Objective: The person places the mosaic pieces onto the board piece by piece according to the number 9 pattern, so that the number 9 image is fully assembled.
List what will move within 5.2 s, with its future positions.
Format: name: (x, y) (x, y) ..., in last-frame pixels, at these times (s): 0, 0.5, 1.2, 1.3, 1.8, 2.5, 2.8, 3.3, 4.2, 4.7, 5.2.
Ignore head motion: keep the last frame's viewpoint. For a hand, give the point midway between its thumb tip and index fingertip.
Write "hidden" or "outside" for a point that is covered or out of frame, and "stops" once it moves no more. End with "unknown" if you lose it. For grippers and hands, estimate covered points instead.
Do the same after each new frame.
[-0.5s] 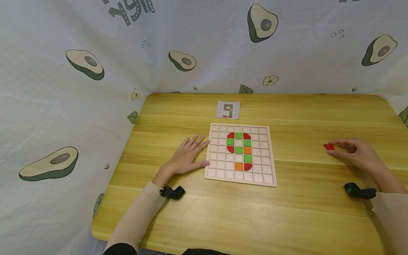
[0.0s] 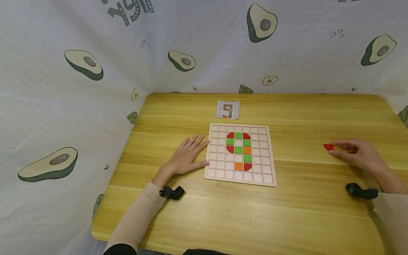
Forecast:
red quarter-circle mosaic piece: (329, 147) (329, 147) (329, 146) (330, 145) (327, 140) (308, 138) (298, 139) (280, 141) (249, 146) (237, 152) (229, 160)
right hand: (341, 150) (342, 150) (342, 149) (342, 148) (341, 145) (322, 142) (312, 142) (292, 144) (259, 149) (247, 155) (239, 162)

